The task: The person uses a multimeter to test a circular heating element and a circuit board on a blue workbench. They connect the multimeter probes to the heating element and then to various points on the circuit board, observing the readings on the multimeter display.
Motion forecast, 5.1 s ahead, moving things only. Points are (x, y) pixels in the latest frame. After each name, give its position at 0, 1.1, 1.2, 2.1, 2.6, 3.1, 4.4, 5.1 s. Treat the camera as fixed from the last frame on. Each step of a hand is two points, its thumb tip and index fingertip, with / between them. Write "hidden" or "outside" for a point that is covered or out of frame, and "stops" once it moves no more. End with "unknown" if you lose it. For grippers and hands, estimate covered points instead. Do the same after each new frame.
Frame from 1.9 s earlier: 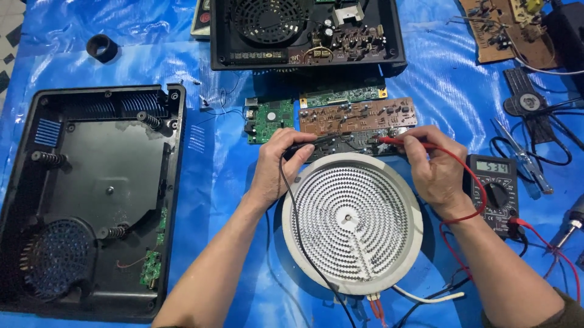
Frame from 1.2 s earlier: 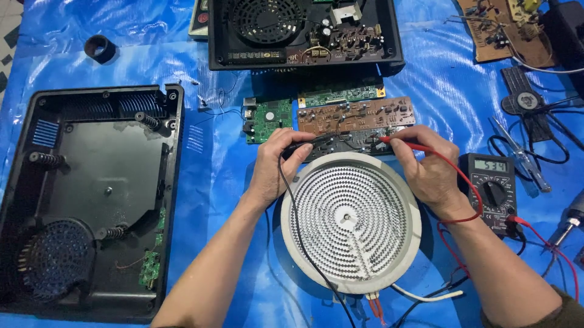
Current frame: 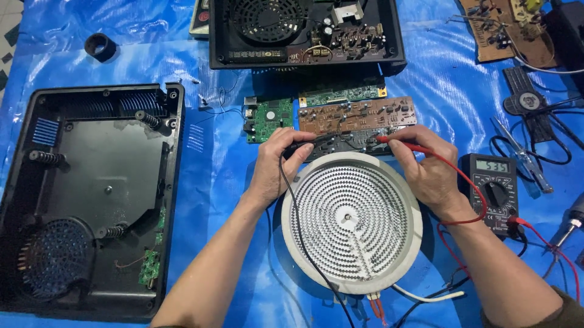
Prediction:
red multimeter probe: (401, 143) (387, 145) (387, 145) (380, 144) (383, 143) (388, 144) (411, 146) (398, 147)
black multimeter probe: (307, 142) (304, 143) (304, 143) (302, 141) (298, 142) (294, 144) stops
left hand: (311, 145)/(314, 136) (312, 146)/(311, 139) (312, 146)/(311, 139) (308, 142)/(310, 134) (305, 140)/(306, 139) (301, 139)/(302, 140) (300, 146)/(301, 148) (301, 142)/(303, 145)
right hand: (392, 139)/(388, 137) (388, 143)/(379, 139) (387, 143)/(378, 139) (381, 147)/(372, 138) (388, 143)/(378, 138) (393, 142)/(382, 139) (419, 139)/(408, 141) (404, 140)/(393, 140)

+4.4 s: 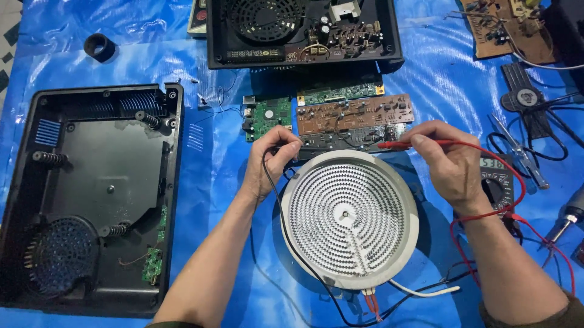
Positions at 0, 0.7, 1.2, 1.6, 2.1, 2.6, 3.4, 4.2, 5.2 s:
red multimeter probe: (407, 144) (394, 145) (393, 145) (393, 146) (383, 141) (381, 142) (379, 137) (372, 134) (374, 134)
black multimeter probe: (290, 146) (290, 146) (292, 145) (292, 145) (294, 141) (295, 143) (297, 135) (302, 134) (298, 137)
left hand: (298, 145)/(298, 147) (298, 141)/(301, 144) (300, 142)/(301, 145) (301, 143)/(301, 146) (300, 139)/(298, 137) (303, 141)/(301, 141) (300, 139)/(298, 134) (302, 138)/(302, 131) (300, 140)/(299, 135)
right hand: (415, 137)/(404, 140) (400, 139)/(390, 139) (399, 139)/(390, 138) (400, 138)/(391, 139) (383, 142)/(374, 134) (384, 143)/(374, 136) (381, 141)/(370, 128) stops

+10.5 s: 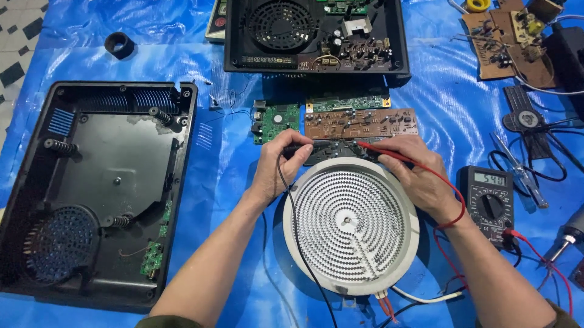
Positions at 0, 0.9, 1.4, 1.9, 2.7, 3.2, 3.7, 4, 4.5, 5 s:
black multimeter probe: (305, 146) (304, 143) (301, 141) (302, 142) (298, 141) (290, 138) (289, 138) (289, 137) (286, 138) (297, 144)
left hand: (313, 146)/(313, 143) (307, 143)/(308, 140) (306, 142)/(306, 140) (306, 142)/(306, 141) (300, 138)/(301, 138) (293, 134)/(293, 133) (292, 134)/(292, 134) (292, 134)/(292, 135) (289, 133)/(289, 135) (304, 143)/(303, 143)

